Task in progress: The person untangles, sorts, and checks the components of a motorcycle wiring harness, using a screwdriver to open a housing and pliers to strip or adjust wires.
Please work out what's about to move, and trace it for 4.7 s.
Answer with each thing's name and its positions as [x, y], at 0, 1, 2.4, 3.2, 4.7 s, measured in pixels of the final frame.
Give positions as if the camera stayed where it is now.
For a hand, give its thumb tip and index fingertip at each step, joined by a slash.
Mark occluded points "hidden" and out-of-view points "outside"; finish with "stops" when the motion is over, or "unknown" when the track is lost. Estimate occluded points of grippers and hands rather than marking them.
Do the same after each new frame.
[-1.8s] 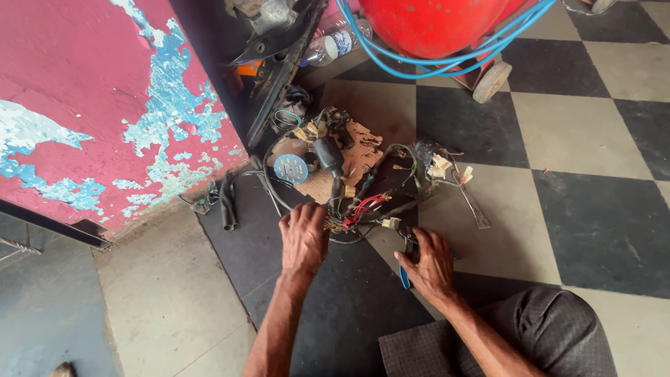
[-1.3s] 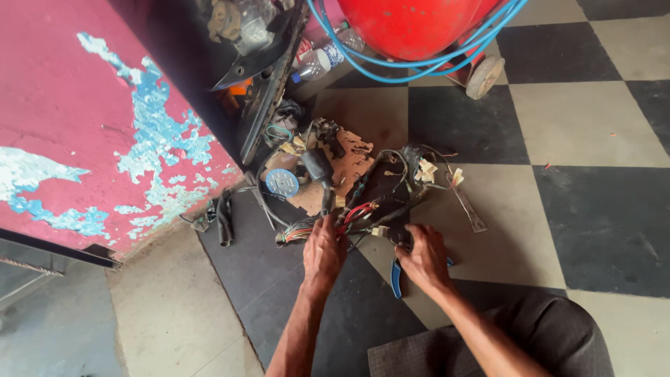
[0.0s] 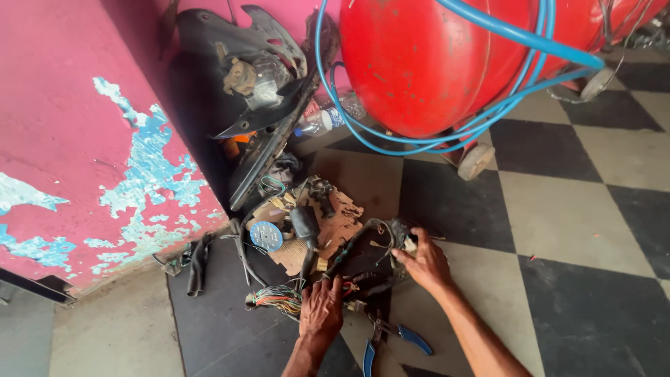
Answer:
motorcycle wiring harness: [325, 267] [310, 275] [310, 270] [320, 276] [299, 280]
left hand: [335, 297]/[336, 275] [313, 251]/[327, 242] [312, 281]/[317, 266] [311, 271]/[318, 255] [289, 262]/[296, 257]
right hand: [394, 250]/[415, 228] [307, 297]/[302, 248] [326, 265]/[327, 271] [374, 243]/[392, 219] [333, 258]/[324, 235]

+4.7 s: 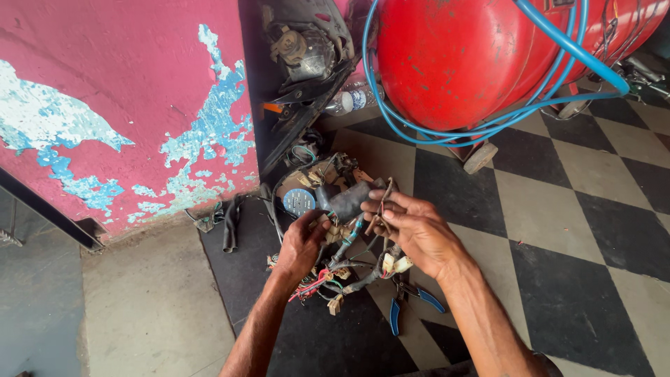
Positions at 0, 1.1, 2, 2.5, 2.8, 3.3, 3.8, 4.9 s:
motorcycle wiring harness: [340, 236] [335, 228] [330, 222] [312, 210] [304, 220] [302, 226] [318, 233] [309, 240]
left hand: [328, 221]/[329, 219] [315, 211]/[319, 210] [341, 230]/[309, 226] [320, 213]/[325, 229] [306, 212]/[317, 233] [296, 209]/[299, 235] [289, 221]/[288, 232] [283, 222]/[282, 226]
right hand: [385, 213]/[372, 196] [383, 248]/[384, 215] [367, 227]/[365, 204] [331, 245]/[324, 226] [316, 231]/[312, 231] [321, 215]/[311, 226] [346, 207]/[355, 215] [346, 228]/[344, 232]

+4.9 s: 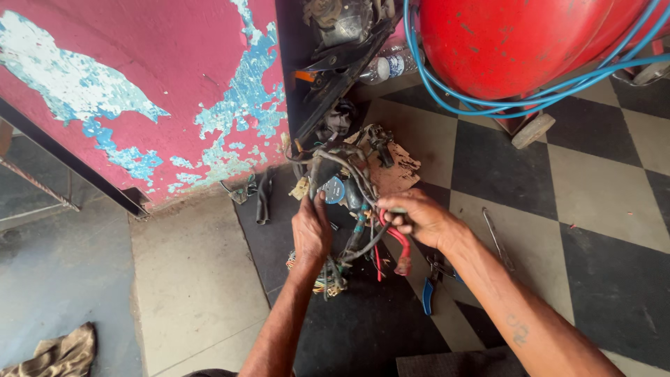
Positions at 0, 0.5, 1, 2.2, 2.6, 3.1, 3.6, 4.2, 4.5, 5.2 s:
motorcycle wiring harness: [345, 215] [349, 210] [352, 213] [360, 220] [356, 224] [352, 226] [355, 230] [360, 229] [365, 231] [364, 223]
left hand: [319, 196]/[319, 199] [335, 198]/[327, 178] [350, 213]/[321, 202] [352, 219]/[346, 217] [351, 219]/[343, 215] [352, 219]/[346, 217] [351, 232]/[352, 219] [353, 229]/[346, 231] [357, 234]/[350, 232] [353, 228]/[344, 226]
right hand: [384, 205]/[382, 209] [376, 199]/[378, 210] [381, 233]/[385, 214] [481, 203]/[487, 195] [399, 233]/[374, 214] [389, 205]/[379, 199] [386, 194]/[384, 184] [394, 175]/[392, 182] [398, 176]/[395, 180] [410, 191]/[417, 189]

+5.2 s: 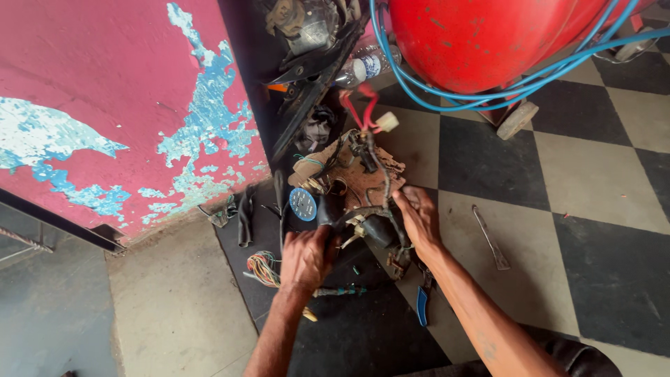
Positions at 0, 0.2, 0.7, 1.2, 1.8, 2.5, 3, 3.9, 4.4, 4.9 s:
motorcycle wiring harness: [351, 230] [340, 229] [336, 227] [335, 230] [336, 234] [344, 241] [342, 244] [331, 244] stops
grey-handled screwdriver: [280, 195] [280, 195] [280, 195] [280, 195] [280, 195] [280, 195] [280, 195] [280, 195] [280, 195] [267, 159]
left hand: [338, 238]/[328, 237] [323, 236]/[316, 233] [317, 239]/[313, 218] [314, 249]/[314, 234] [325, 247]/[321, 224] [324, 254]/[328, 233] [324, 256]/[327, 239] [326, 244]/[318, 246] [278, 197]/[271, 194] [268, 177]/[251, 180]
right hand: [396, 192]/[404, 188] [412, 213]/[417, 213] [419, 249]/[428, 238] [368, 194]/[368, 188] [367, 182]/[364, 179] [402, 180]/[399, 183] [388, 193]/[393, 197] [381, 236]/[394, 217] [403, 245]/[408, 250] [407, 249]/[416, 251]

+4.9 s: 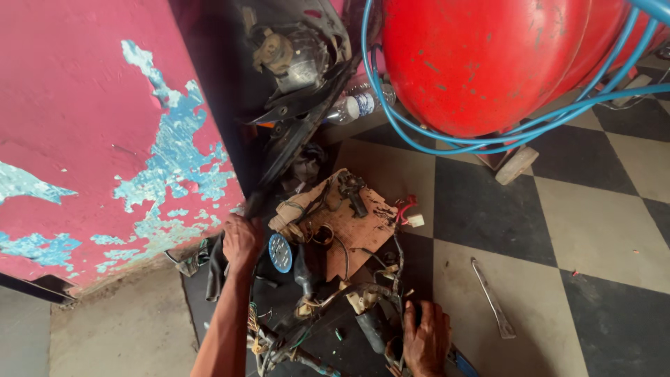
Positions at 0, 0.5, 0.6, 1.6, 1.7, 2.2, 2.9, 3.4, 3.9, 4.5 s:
grey-handled screwdriver: [251, 209] hidden hidden [351, 169] [351, 188] [367, 353] outside [353, 239] [346, 244] [267, 296]
dark metal switch housing: [352, 194] [352, 191] [353, 193] [377, 229] [380, 248] [380, 339] [395, 346] [350, 275] [341, 276] [267, 326]
left hand: [257, 218]/[239, 221] [341, 206]/[334, 200] [336, 203]/[331, 200] [342, 179]/[341, 180] [341, 196]/[340, 200] [365, 345]/[361, 342] [324, 339]/[326, 297] [314, 338]/[306, 301] [315, 317]/[304, 300] [246, 278]/[299, 272]
right hand: [410, 305]/[420, 306] [407, 306]/[419, 303] [407, 307]/[419, 305] [402, 296]/[413, 295] [399, 295]/[414, 293] [383, 297]/[370, 301] [411, 344]/[397, 326] [349, 258]/[372, 259] [359, 258]/[355, 248] [309, 285]/[310, 267]

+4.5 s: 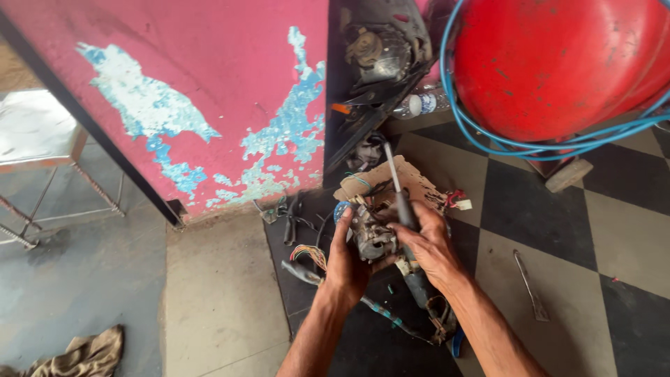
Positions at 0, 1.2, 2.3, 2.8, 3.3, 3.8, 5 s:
grey-handled screwdriver: [401, 197] [396, 285] [391, 299] [389, 289] [389, 293] [387, 295] [455, 282]
dark metal switch housing: [372, 236] [338, 225] [346, 227] [342, 223] [349, 230] [349, 229] [425, 255]
left hand: [344, 210]/[379, 216] [310, 204]/[345, 202] [323, 204]/[349, 211] [322, 203]/[352, 207] [332, 206]/[353, 211] [335, 209]/[354, 212] [388, 232]/[383, 221]
right hand: [389, 225]/[389, 214] [405, 301]/[398, 285] [412, 305]/[381, 310] [393, 302]/[390, 299] [400, 310]/[390, 295] [398, 306]/[386, 297] [438, 273]/[438, 262]

